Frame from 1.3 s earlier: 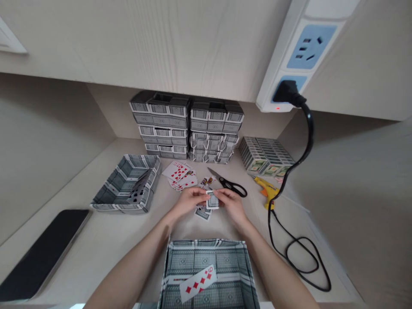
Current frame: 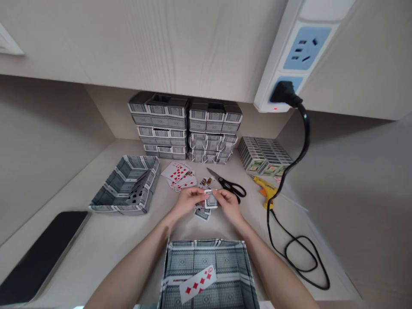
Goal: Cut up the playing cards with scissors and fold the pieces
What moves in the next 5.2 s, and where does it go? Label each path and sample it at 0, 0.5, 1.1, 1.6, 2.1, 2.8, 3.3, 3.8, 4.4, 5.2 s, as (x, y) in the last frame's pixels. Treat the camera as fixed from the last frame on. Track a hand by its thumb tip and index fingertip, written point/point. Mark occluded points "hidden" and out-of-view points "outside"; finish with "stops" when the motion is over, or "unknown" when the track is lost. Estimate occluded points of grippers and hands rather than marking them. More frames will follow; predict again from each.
red hearts playing card: (210, 199) (210, 199) (209, 197) (209, 195) (210, 194) (212, 196) (206, 190) (210, 196) (207, 188) (197, 181)
left hand: (209, 196)/(207, 196) (210, 196)/(207, 195) (208, 194)/(205, 196) (207, 192)/(204, 193) (205, 190)/(205, 189) (213, 200)/(206, 202) (205, 192)/(200, 201) (210, 203)/(205, 199) (202, 189)/(206, 192) (198, 183)/(197, 185)
right hand: (214, 192)/(214, 200) (213, 192)/(211, 203) (211, 193)/(210, 206) (211, 194)/(213, 205) (216, 191)/(216, 188) (216, 191)/(214, 197) (206, 199)/(208, 191) (205, 205)/(210, 202) (216, 194)/(210, 197) (232, 194)/(234, 187)

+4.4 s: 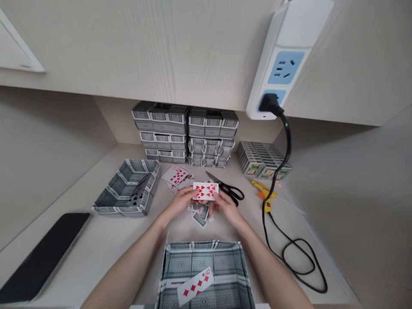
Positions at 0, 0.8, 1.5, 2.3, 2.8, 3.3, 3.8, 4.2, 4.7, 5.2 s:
red hearts playing card: (205, 191) (196, 183) (193, 181) (181, 176) (189, 180) stops
black-handled scissors: (225, 188) (223, 188) (217, 189) (210, 201) (208, 199) stops
left hand: (200, 191)/(204, 194) (197, 186)/(195, 188) (188, 182)/(190, 195) (178, 177)/(183, 185) (186, 180)/(191, 188) stops
right hand: (214, 195)/(208, 199) (230, 197)/(232, 190) (220, 196)/(222, 185) (223, 207)/(207, 205) (218, 205)/(203, 203) (218, 206)/(203, 203) (217, 206)/(204, 205) (213, 204)/(206, 210) (207, 204)/(203, 205) (207, 206)/(204, 207)

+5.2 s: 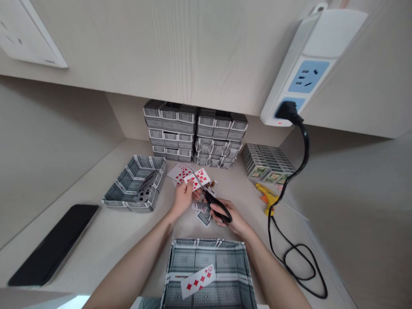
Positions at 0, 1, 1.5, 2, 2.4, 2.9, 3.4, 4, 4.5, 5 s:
red hearts playing card: (196, 179) (196, 179) (193, 182) (201, 187) (209, 199) (211, 199) (211, 199) (211, 199) (212, 197) (215, 198)
black-handled scissors: (212, 200) (212, 199) (218, 192) (218, 191) (221, 189) stops
left hand: (194, 180)/(196, 187) (194, 180)/(197, 188) (193, 180)/(197, 187) (203, 188)/(201, 189) (212, 202)/(209, 203) (212, 201)/(210, 204) (213, 210)/(213, 192) (213, 203)/(211, 197) (212, 198)/(212, 195) (211, 194)/(211, 194)
right hand: (213, 207)/(210, 207) (211, 207)/(212, 211) (218, 200)/(217, 191) (223, 200)/(219, 191) (210, 207)/(211, 190) (211, 208)/(211, 192) (213, 208)/(211, 194) (213, 206)/(213, 197) (216, 201)/(214, 199) (215, 201)/(216, 198)

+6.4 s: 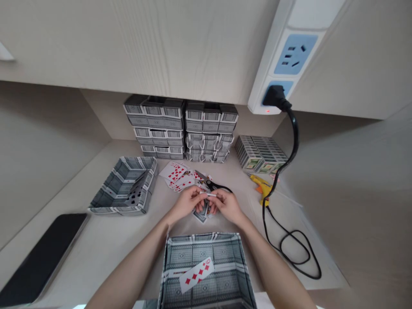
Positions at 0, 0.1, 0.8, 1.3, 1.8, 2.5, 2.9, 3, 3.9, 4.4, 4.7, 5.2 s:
red hearts playing card: (209, 195) (209, 194) (207, 196) (206, 197) (206, 198) (205, 198) (206, 198) (206, 199) (205, 198) (204, 192) (206, 193) (199, 188)
left hand: (208, 195)/(204, 199) (207, 194)/(203, 198) (206, 194)/(202, 199) (205, 194)/(203, 200) (205, 196)/(204, 200) (206, 195)/(201, 202) (208, 199)/(201, 208) (208, 199)/(201, 208) (204, 195)/(199, 204) (202, 191)/(201, 195) (203, 192)/(202, 197) (201, 187)/(200, 189)
right hand: (209, 198)/(209, 199) (209, 198)/(209, 199) (205, 201)/(208, 208) (206, 201)/(210, 209) (204, 204)/(208, 211) (206, 202)/(205, 207) (206, 203)/(203, 207) (206, 203)/(204, 209) (211, 195)/(203, 204) (211, 195)/(204, 198) (213, 193)/(207, 199) (217, 193)/(216, 190)

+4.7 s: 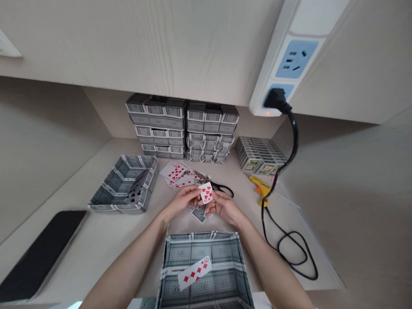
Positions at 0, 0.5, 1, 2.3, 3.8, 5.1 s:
red hearts playing card: (206, 192) (198, 187) (190, 180) stops
black-handled scissors: (215, 185) (213, 186) (217, 184) (216, 187) (207, 198) (205, 199)
left hand: (202, 191)/(202, 196) (201, 187)/(200, 188) (193, 180)/(191, 186) (189, 178)/(191, 184) (188, 178)/(189, 185) (187, 179)/(189, 188)
right hand: (213, 192)/(206, 198) (216, 192)/(215, 190) (222, 191)/(227, 186) (217, 207)/(219, 181) (214, 211)/(207, 208) (214, 211)/(205, 209)

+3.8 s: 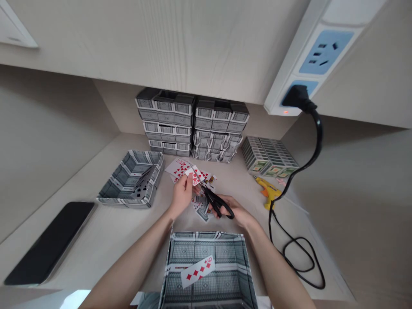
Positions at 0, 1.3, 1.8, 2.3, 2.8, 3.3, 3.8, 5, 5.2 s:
black-handled scissors: (213, 198) (212, 199) (211, 198) (211, 199) (211, 199) (212, 198) (211, 199) (221, 184) (221, 184)
left hand: (194, 177)/(195, 183) (193, 177)/(194, 186) (192, 177)/(194, 186) (192, 177)/(193, 186) (193, 176)/(193, 185) (193, 176)/(193, 186) (194, 176)/(194, 186) (199, 182)/(194, 193) (203, 186)/(203, 184)
right hand: (220, 212)/(212, 208) (220, 212)/(210, 209) (217, 211)/(209, 209) (214, 214)/(208, 206) (212, 216)/(206, 203) (213, 214)/(205, 200) (212, 214)/(205, 199) (225, 193)/(225, 183) (225, 192)/(225, 183)

